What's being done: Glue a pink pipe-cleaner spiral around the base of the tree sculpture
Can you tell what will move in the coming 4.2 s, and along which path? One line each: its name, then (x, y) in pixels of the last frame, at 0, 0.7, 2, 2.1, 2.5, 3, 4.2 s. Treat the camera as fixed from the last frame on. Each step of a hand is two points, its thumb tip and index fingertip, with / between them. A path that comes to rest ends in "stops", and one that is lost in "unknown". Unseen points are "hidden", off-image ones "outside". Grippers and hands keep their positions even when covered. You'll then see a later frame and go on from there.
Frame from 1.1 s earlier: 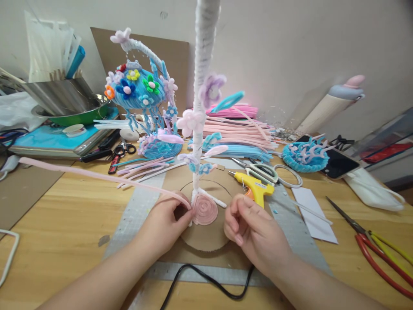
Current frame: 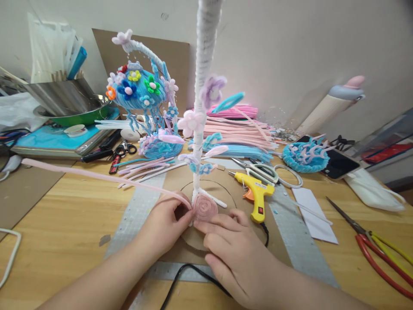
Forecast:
pink pipe cleaner with spiral end: (139, 184) (139, 185) (138, 184) (138, 185) (134, 174) (150, 171) (153, 170)
left hand: (194, 210)/(192, 214) (193, 209)/(193, 214) (194, 209)/(194, 213) (193, 208)/(193, 212) (188, 202)/(188, 207) (190, 201)/(189, 204) (194, 205)/(192, 205)
right hand: (208, 255)/(206, 254) (200, 255)/(196, 228) (200, 249)/(192, 222) (200, 250)/(191, 221) (204, 248)/(191, 221) (201, 248)/(190, 221) (196, 250)/(190, 220)

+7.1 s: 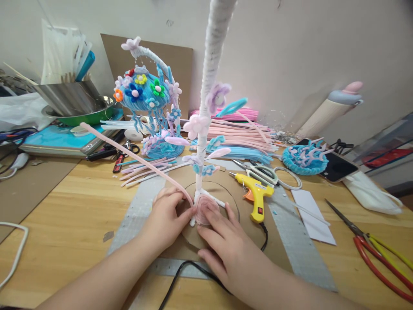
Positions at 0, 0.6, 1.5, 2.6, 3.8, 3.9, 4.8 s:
white pipe-cleaner tree on round cardboard base: (202, 145) (202, 145) (202, 145) (198, 149) (234, 158) (235, 157) (248, 152)
pink pipe cleaner with spiral end: (157, 171) (157, 169) (157, 171) (150, 182) (234, 239) (235, 248) (186, 246)
left hand: (196, 205)/(194, 205) (195, 205)/(194, 205) (195, 206)/(193, 206) (188, 214)/(193, 208) (187, 197)/(187, 184) (184, 196)/(184, 184) (209, 215)/(194, 204)
right hand: (202, 248)/(196, 233) (211, 243)/(209, 248) (198, 284)/(207, 289) (184, 220)/(171, 200) (224, 271)/(216, 212) (226, 286)/(215, 215) (189, 299)/(170, 257)

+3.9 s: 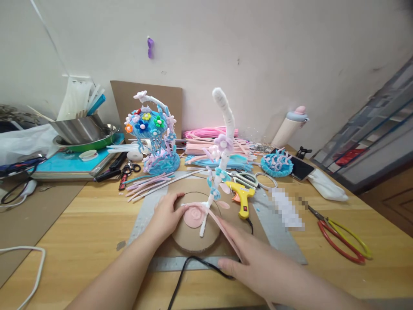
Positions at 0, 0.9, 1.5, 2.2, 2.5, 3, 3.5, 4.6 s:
white pipe-cleaner tree on round cardboard base: (221, 168) (229, 164) (229, 163) (229, 164) (228, 165) (228, 165) (229, 161) (229, 161)
pink pipe cleaner with spiral end: (226, 233) (190, 239) (203, 180) (192, 168) (173, 180) (166, 177) (154, 190) (153, 190)
yellow hot glue gun: (243, 194) (243, 194) (243, 194) (243, 194) (243, 194) (243, 194) (244, 195) (247, 222)
left hand: (185, 204)/(184, 194) (206, 216)/(193, 210) (195, 208)/(192, 208) (193, 208)/(194, 210) (191, 203)/(193, 206) (189, 201)/(190, 210) (188, 200)/(192, 213) (189, 203)/(192, 214)
right hand: (222, 262)/(210, 212) (196, 261)/(180, 242) (238, 210)/(229, 204) (195, 216)/(198, 191) (198, 222)/(191, 191) (201, 225)/(188, 208) (238, 201)/(249, 212) (232, 231)/(229, 225)

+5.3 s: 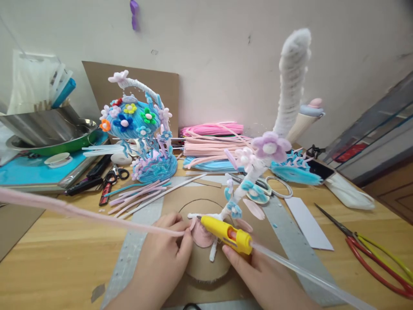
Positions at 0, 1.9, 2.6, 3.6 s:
pink pipe cleaner with spiral end: (129, 226) (127, 248) stops
yellow hot glue gun: (229, 234) (237, 235) (236, 234) (244, 235)
right hand: (227, 243)/(219, 229) (233, 248)/(230, 235) (233, 245)/(231, 229) (239, 246)/(237, 226)

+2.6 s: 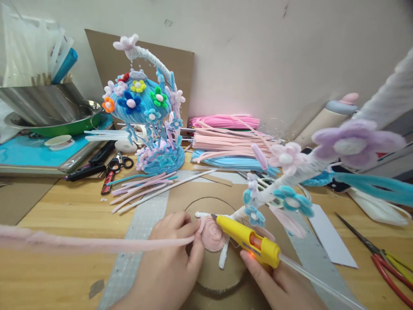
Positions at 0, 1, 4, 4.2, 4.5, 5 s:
pink pipe cleaner with spiral end: (126, 245) (128, 245) (130, 239) (129, 238) (124, 244) (155, 190)
yellow hot glue gun: (250, 240) (260, 243) hidden (308, 257) (272, 228) (271, 226)
left hand: (199, 231)/(204, 238) (199, 232)/(203, 239) (199, 230)/(203, 239) (199, 231)/(204, 238) (202, 229)/(206, 238) (199, 240)/(204, 242)

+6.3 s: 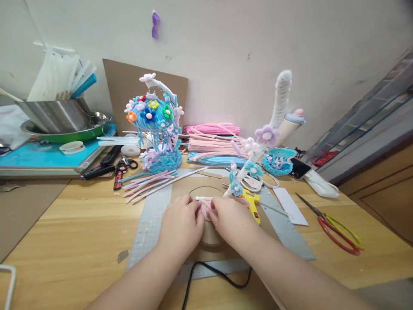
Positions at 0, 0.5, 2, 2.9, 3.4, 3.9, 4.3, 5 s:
left hand: (200, 209)/(203, 212) (199, 210)/(201, 214) (199, 212)/(202, 212) (199, 212)/(202, 212) (201, 210)/(205, 200) (201, 209)/(206, 192) (203, 210)/(213, 190) (204, 209)/(215, 191)
right hand: (213, 209)/(214, 213) (210, 200)/(213, 205) (221, 202)/(216, 206) (225, 203)/(219, 206) (223, 204)/(219, 206) (225, 205)/(219, 206) stops

